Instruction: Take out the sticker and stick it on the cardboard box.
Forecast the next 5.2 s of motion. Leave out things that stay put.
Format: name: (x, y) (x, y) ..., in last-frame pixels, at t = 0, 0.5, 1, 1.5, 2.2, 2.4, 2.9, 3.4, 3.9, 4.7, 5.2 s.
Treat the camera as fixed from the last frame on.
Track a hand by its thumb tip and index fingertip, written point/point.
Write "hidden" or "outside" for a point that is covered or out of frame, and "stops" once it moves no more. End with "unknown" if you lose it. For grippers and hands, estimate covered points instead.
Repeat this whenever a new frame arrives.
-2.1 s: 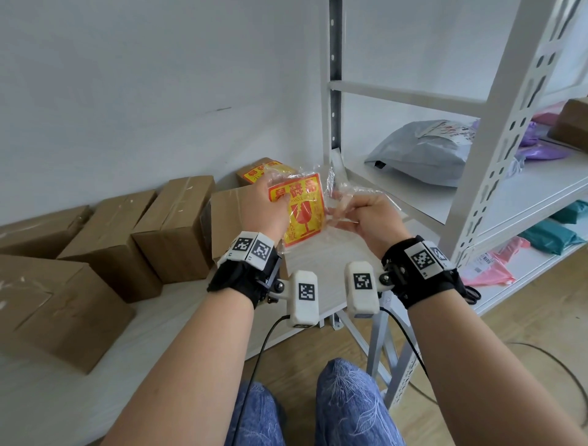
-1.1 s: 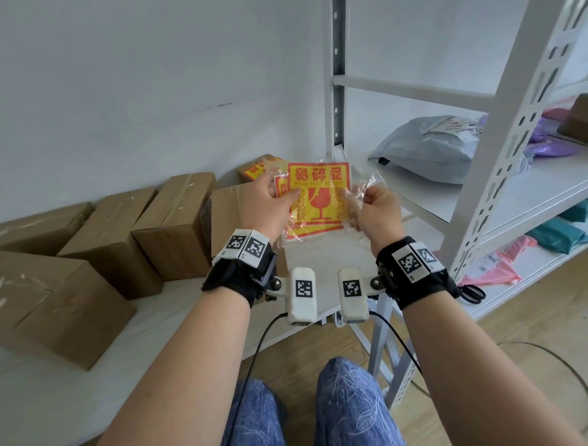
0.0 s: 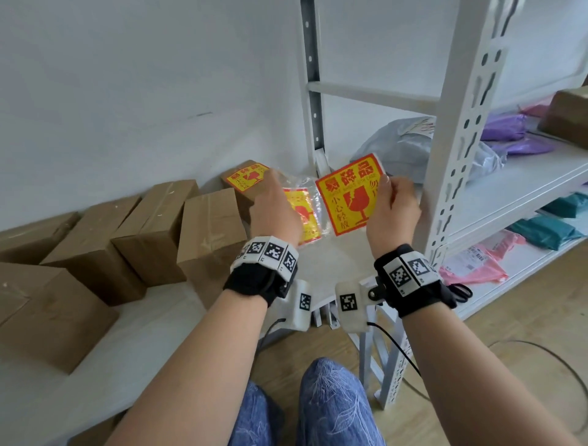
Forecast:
clear plastic bag of fragile stickers: (301, 213) (311, 255) (299, 262) stops
yellow and red fragile sticker: (352, 194) (331, 249) (323, 217) (268, 214) (233, 217) hidden hidden hidden (228, 223) (249, 219) (228, 211)
white sticker backing paper: hidden hidden hidden hidden hidden hidden hidden hidden (199, 226) (130, 262) (165, 271)
left hand: (282, 205)/(277, 173) (293, 251)/(254, 218) (292, 188)/(295, 220) (253, 203)/(245, 204) (221, 212)/(232, 217) (225, 214)/(239, 212) (236, 218)/(244, 214) (234, 219)/(240, 220) (174, 226)/(180, 230) (65, 268)/(83, 259) (135, 251)/(147, 250)
right hand: (388, 176)/(380, 187) (358, 227)/(351, 234) (354, 200)/(344, 209) (271, 204)/(272, 200) (241, 207)/(228, 202) (237, 209)/(229, 207) (245, 208)/(234, 206) (242, 208)/(234, 213) (247, 199)/(238, 212) (285, 193)/(272, 198) (260, 195)/(249, 207)

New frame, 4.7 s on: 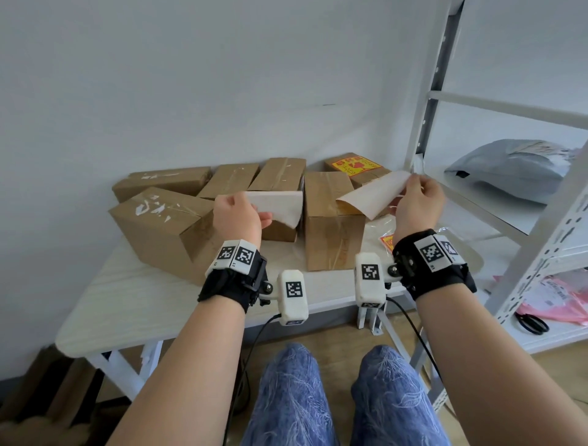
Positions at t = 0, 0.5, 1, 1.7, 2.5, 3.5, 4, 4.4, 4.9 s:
yellow and red fragile sticker: (375, 194) (361, 183) (355, 182) (353, 157) (333, 156) (332, 187) stops
white sticker backing paper: (277, 207) (291, 225) hidden hidden hidden hidden hidden hidden hidden
left hand: (236, 199)/(244, 196) (275, 201)/(279, 204) (316, 180)/(317, 181) (363, 195)/(341, 167) (323, 168)/(306, 150) (309, 185)/(307, 175) (310, 179)/(311, 176) (315, 179)/(317, 176) (326, 182)/(316, 180)
right hand: (416, 177)/(404, 179) (393, 174)/(382, 182) (391, 172)/(383, 175) (352, 150)/(337, 182) (364, 173)/(358, 182) (357, 189)/(358, 201) (354, 187)/(356, 198) (353, 188)/(359, 197) (350, 190)/(344, 180)

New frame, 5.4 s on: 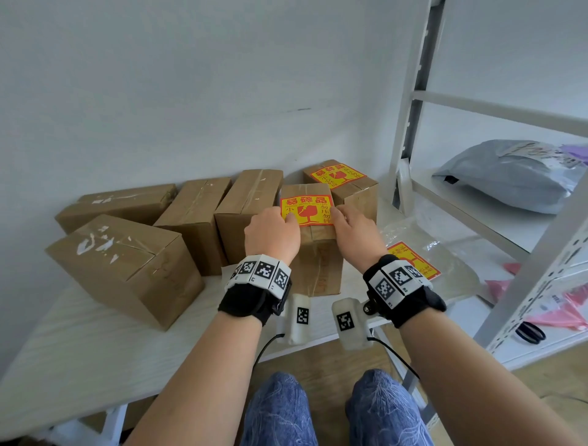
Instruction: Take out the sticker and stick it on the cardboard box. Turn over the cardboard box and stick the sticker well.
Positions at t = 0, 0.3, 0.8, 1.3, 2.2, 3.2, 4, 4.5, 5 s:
yellow and red fragile sticker: (307, 210) (313, 205) (357, 130) (418, 114) (389, 133) (377, 168) (390, 165) stops
small taped cardboard box: (311, 240) (315, 237) (358, 167) (417, 134) (394, 145) (377, 187) (395, 185) stops
cardboard box with white shipping label: (244, 204) (244, 204) (244, 204) (244, 204) (244, 204) (244, 204) (244, 204) (244, 204) (256, 209)
left hand: (288, 209)/(284, 225) (292, 206)/(289, 233) (328, 151)/(335, 147) (414, 151)/(398, 130) (381, 170)/(368, 154) (346, 182)/(317, 181) (367, 194)/(328, 174) (301, 167)/(286, 152) (253, 199)/(237, 210)
right hand: (331, 205)/(327, 214) (314, 223)/(325, 214) (369, 161)/(381, 140) (429, 144)/(451, 119) (399, 160)/(422, 129) (397, 179)/(403, 165) (419, 175)/(428, 168) (343, 162)/(356, 142) (255, 202)/(267, 199)

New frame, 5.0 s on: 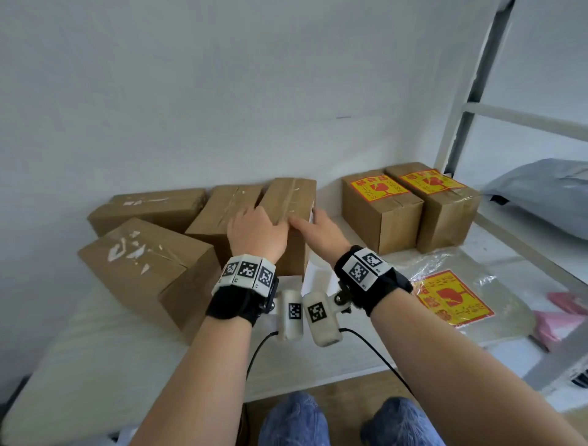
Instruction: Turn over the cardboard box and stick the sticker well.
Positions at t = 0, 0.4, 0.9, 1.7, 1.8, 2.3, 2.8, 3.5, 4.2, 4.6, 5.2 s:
clear plastic bag of fragile stickers: (450, 296) (450, 296) (450, 296) (450, 296) (450, 296) (450, 296) (450, 296) (447, 297) (450, 293) (441, 291) (431, 287)
cardboard box with white shipping label: (287, 221) (291, 214) (321, 173) (350, 205) (353, 220) (360, 268) (349, 262) stops
left hand: (287, 212)/(269, 222) (285, 211)/(272, 195) (314, 207)/(281, 181) (321, 200)/(312, 191) (336, 210)/(319, 199) (367, 249)/(339, 231) (480, 253)/(471, 234) (436, 317)/(412, 270) (439, 291)/(384, 269) (413, 284)/(409, 278) (400, 281)/(398, 273)
right hand: (289, 216)/(300, 211) (302, 216)/(301, 201) (324, 208)/(335, 168) (388, 211)/(389, 192) (393, 220)/(380, 215) (404, 244)/(380, 246) (481, 262)/(479, 248) (485, 298)/(495, 280) (506, 280)/(497, 282) (498, 297)/(486, 308) (483, 286)/(496, 292)

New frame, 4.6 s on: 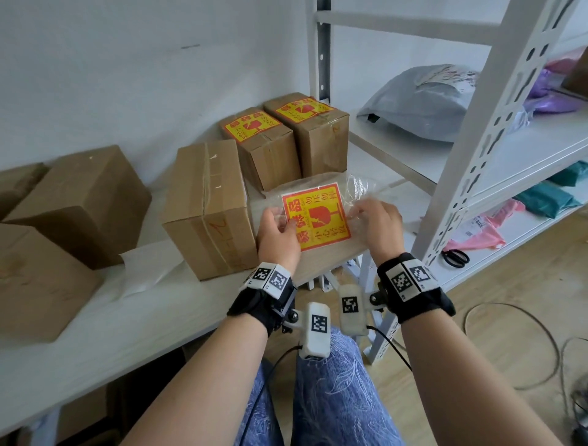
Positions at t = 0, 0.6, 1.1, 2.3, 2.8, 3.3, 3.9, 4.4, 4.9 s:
clear plastic bag of fragile stickers: (316, 216) (305, 216) (300, 214) (294, 218) (302, 216) (299, 221) (276, 261) stops
yellow and red fragile sticker: hidden hidden hidden (318, 206) (365, 187) (400, 150) (339, 182) (261, 215) (254, 221)
left hand: (290, 216)/(286, 211) (275, 216)/(274, 209) (272, 220)/(270, 209) (279, 219)/(267, 209) (276, 222)/(262, 211) (273, 221)/(256, 214) (292, 197)/(300, 200) (242, 206)/(251, 225) (243, 221)/(258, 220)
right hand: (359, 209)/(352, 221) (349, 202)/(363, 205) (345, 217)/(332, 199) (340, 205)/(337, 212) (389, 174)/(384, 185) (432, 159)/(424, 174) (368, 173)/(362, 172) (269, 203)/(263, 197) (260, 210)/(249, 209)

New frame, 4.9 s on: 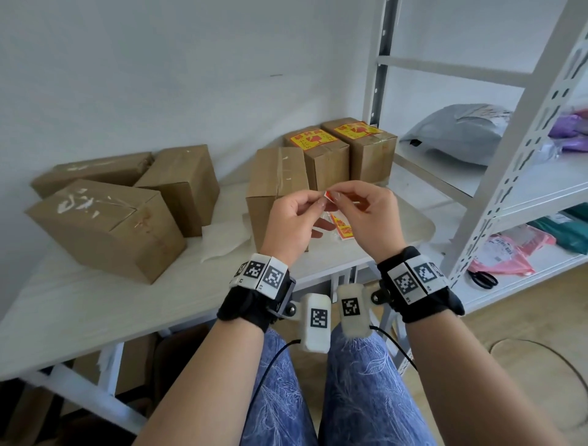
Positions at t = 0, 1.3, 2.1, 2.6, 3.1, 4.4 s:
yellow and red fragile sticker: (330, 200) (341, 214) (344, 220) (343, 222) (344, 226) (305, 167)
white sticker backing paper: hidden hidden hidden hidden (337, 232) (233, 217)
left hand: (322, 199)/(334, 200) (332, 202)/(344, 203) (333, 204)/(344, 207) (331, 208)/(343, 211) (333, 206)/(344, 211) (216, 182)/(205, 171)
right hand: (335, 193)/(327, 191) (345, 198)/(335, 197) (344, 203)/(334, 198) (343, 206)/(332, 201) (344, 198)/(336, 202) (329, 140)/(318, 156)

